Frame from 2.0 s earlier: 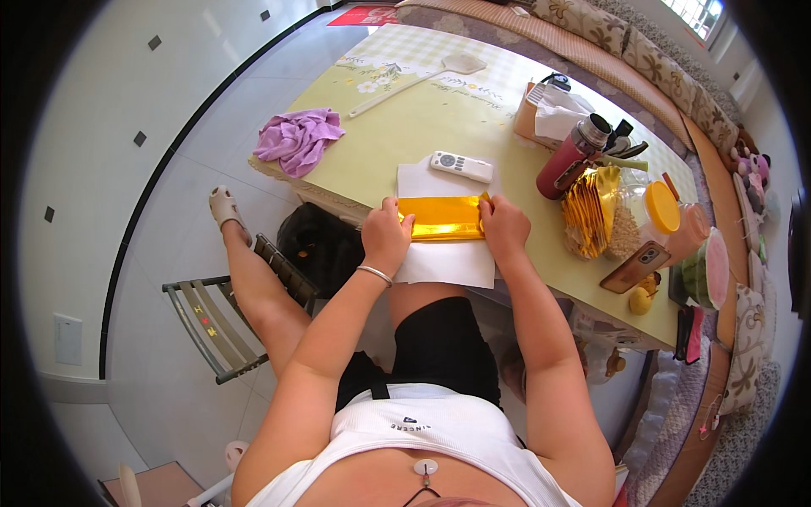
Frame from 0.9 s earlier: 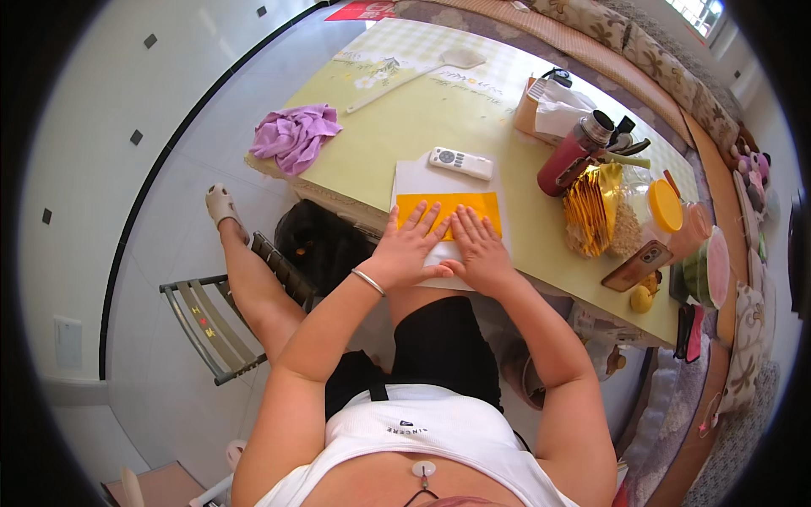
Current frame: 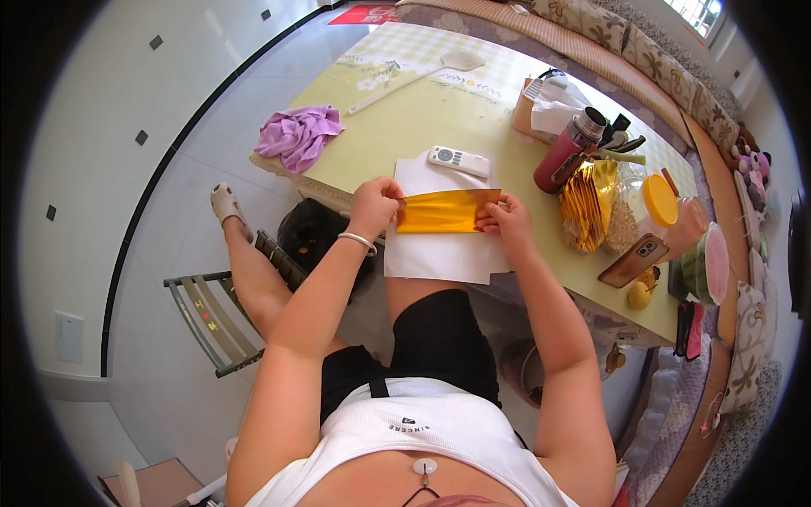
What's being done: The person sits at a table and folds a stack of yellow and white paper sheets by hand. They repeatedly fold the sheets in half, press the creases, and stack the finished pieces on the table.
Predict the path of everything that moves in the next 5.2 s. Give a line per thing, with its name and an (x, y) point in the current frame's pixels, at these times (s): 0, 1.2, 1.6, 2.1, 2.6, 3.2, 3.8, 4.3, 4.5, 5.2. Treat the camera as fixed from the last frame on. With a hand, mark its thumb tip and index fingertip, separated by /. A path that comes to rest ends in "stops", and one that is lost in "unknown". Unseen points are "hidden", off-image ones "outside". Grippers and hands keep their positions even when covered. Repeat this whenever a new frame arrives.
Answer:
gold foil paper sheet: (446, 210) (451, 236) (452, 234) (455, 241) (455, 254) (456, 258) (453, 258) (449, 257) (454, 252) (450, 242)
left hand: (400, 201)/(399, 199) (410, 232)/(407, 230) (409, 227)/(408, 231) (411, 244)/(402, 241) (410, 253)/(399, 250) (423, 257)/(432, 242) (427, 272)/(450, 260) (426, 270)/(441, 256) (443, 257)/(448, 244) (409, 232)/(413, 223)
right hand: (488, 203)/(490, 192) (501, 217)/(497, 222) (497, 223)/(491, 226) (499, 232)/(499, 239) (497, 252)/(505, 252) (495, 254)/(503, 252) (472, 272)/(463, 250) (469, 265)/(462, 247) (467, 258)/(461, 243) (493, 251)/(490, 241)

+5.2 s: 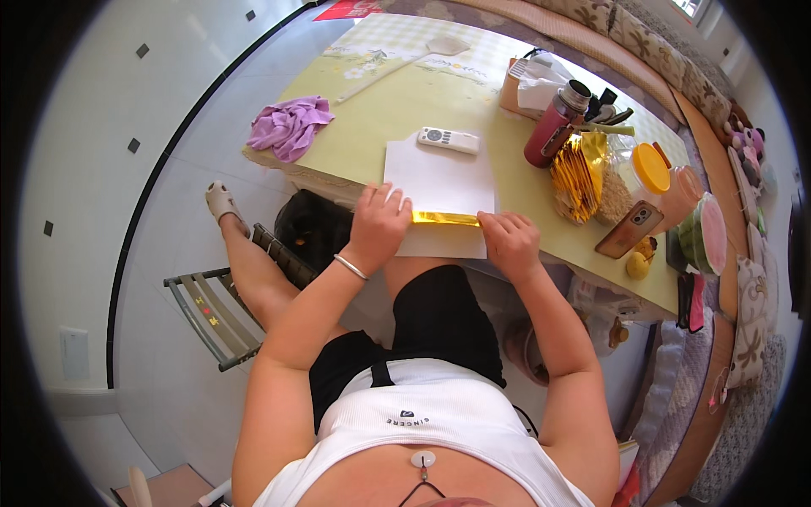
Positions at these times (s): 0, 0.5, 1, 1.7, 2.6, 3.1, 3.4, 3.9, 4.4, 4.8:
gold foil paper sheet: (444, 218) (422, 250) (461, 190) (452, 191) (453, 193) (456, 193) (455, 187) (453, 188) (450, 178) (449, 172)
left hand: (402, 211)/(406, 202) (429, 203)/(448, 187) (466, 257)/(472, 218) (423, 220)/(430, 214) (437, 194)/(438, 170) (463, 237)/(456, 193) (463, 248)/(459, 195) (425, 216)/(427, 173) (473, 205)/(458, 203) (464, 192)/(454, 194)
right hand: (487, 225)/(483, 215) (492, 236)/(465, 213) (484, 229)/(482, 206) (486, 223)/(474, 213) (485, 196)/(494, 197) (489, 192)/(497, 192) (459, 221)/(467, 185) (491, 218)/(489, 196) (488, 199)/(489, 193) (476, 190)/(483, 187)

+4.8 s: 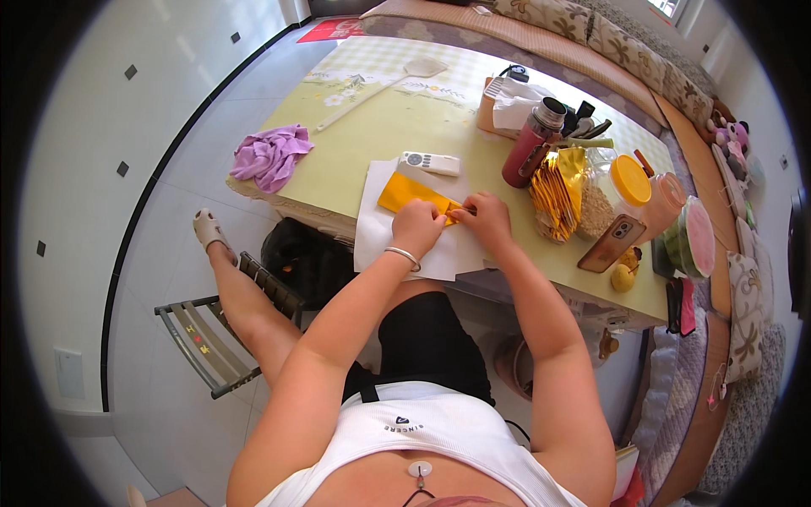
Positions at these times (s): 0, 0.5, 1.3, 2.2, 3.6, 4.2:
gold foil paper sheet: (428, 198) (427, 195) (427, 211) (431, 213) (438, 212) (441, 219)
left hand: (444, 216)/(435, 219) (443, 211)/(434, 216) (395, 226)/(393, 225) (407, 213)/(403, 197) (417, 215)/(414, 198) (428, 230)/(429, 210)
right hand: (456, 214)/(464, 210) (440, 244)/(449, 206) (455, 242)/(447, 223) (436, 228)/(444, 227) (464, 188)/(448, 163) (450, 224)/(443, 199)

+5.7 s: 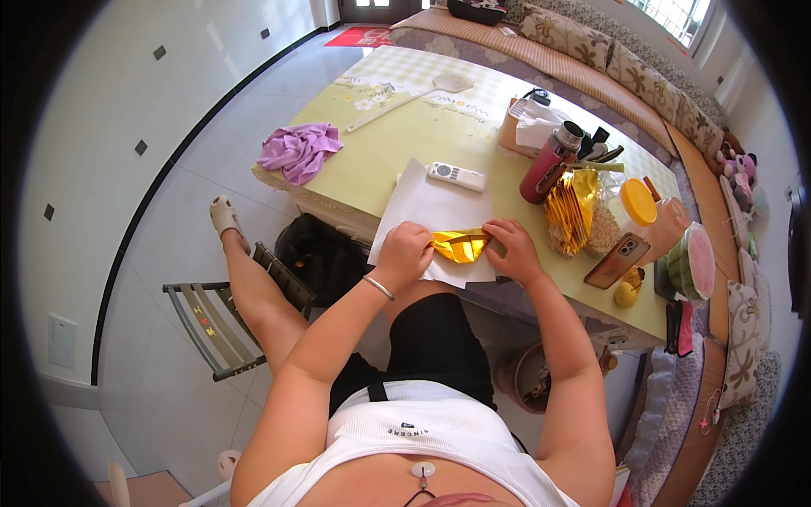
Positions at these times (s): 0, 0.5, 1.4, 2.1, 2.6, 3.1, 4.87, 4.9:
gold foil paper sheet: (457, 245) (451, 216) (424, 261) (409, 304) (407, 304) (561, 229) (396, 332) (397, 333)
left hand: (431, 249)/(430, 240) (411, 227)/(411, 223) (377, 267)/(379, 262) (357, 297)/(354, 284) (382, 305)/(384, 287) (372, 315)/(384, 315) (351, 323)/(349, 305) (352, 323)/(350, 308)
right hand: (491, 249)/(487, 228) (492, 226)/(492, 224) (470, 265)/(468, 263) (472, 296)/(465, 292) (464, 308)/(459, 306) (577, 258)/(573, 255) (455, 309)/(445, 305) (455, 309)/(444, 305)

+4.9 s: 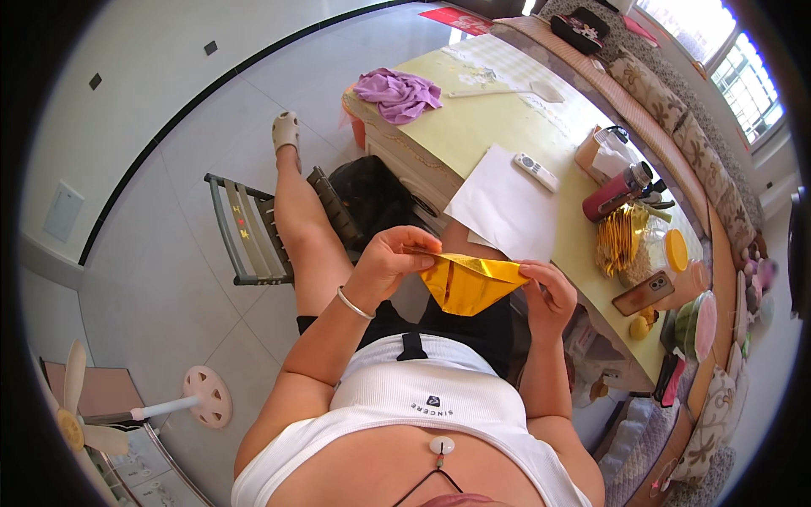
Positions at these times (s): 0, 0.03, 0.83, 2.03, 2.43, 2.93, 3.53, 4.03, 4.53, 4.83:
gold foil paper sheet: (470, 281) (470, 282) (460, 283) (466, 279) (466, 265) (455, 266) (468, 256) (473, 254) (473, 259) (471, 266)
left hand: (429, 260)/(435, 242) (429, 261)/(434, 245) (424, 275)/(427, 270) (447, 276)/(451, 269) (398, 230)/(398, 224) (412, 237)/(414, 234) (409, 238)/(412, 233) (412, 248)/(414, 241) stops
right hand: (526, 278)/(522, 270) (525, 278)/(522, 270) (517, 277)/(505, 266) (487, 280)/(489, 275) (506, 278)/(507, 274) (503, 272)/(498, 265) (528, 259)/(532, 248) (520, 260)/(516, 247) (524, 266)/(525, 255) (521, 266)/(519, 258)

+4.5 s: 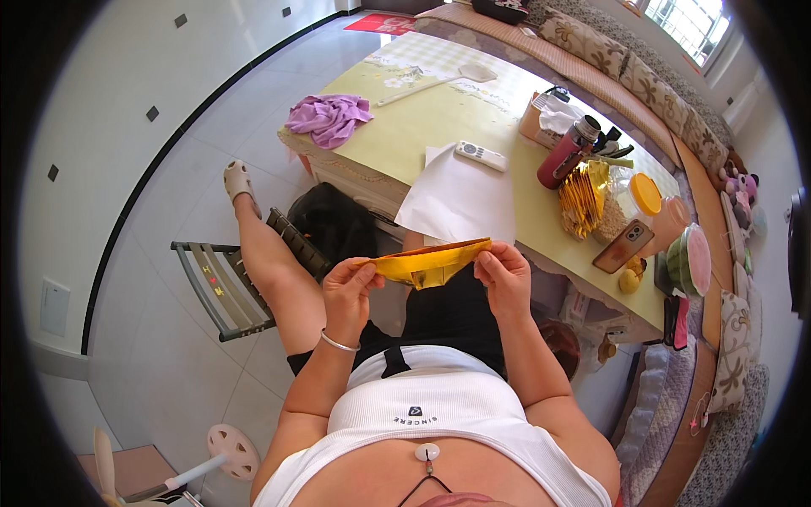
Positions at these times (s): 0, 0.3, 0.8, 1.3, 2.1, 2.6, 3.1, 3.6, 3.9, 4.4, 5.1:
gold foil paper sheet: (430, 264) (430, 270) (509, 211) (625, 169) (429, 295) (424, 262) (522, 208) (596, 185) (594, 183) (592, 168) hidden
left hand: (367, 266)/(368, 259) (368, 267)/(370, 260) (382, 266)/(391, 260) (388, 276)/(395, 273) (428, 273)/(464, 288) (409, 265)/(405, 258) (416, 276)/(421, 267) (425, 294)/(430, 291) (427, 297)/(432, 295) (430, 297)/(434, 300) (422, 277)/(428, 288)
right hand: (483, 256)/(482, 245) (480, 257)/(476, 250) (550, 244)/(548, 238) (631, 207)/(630, 206) (475, 268)/(471, 264) (470, 275)/(454, 283) (545, 241)/(537, 241) (614, 205)/(609, 206) (609, 202)/(608, 203) (602, 198)/(600, 185) (625, 467)/(628, 476)

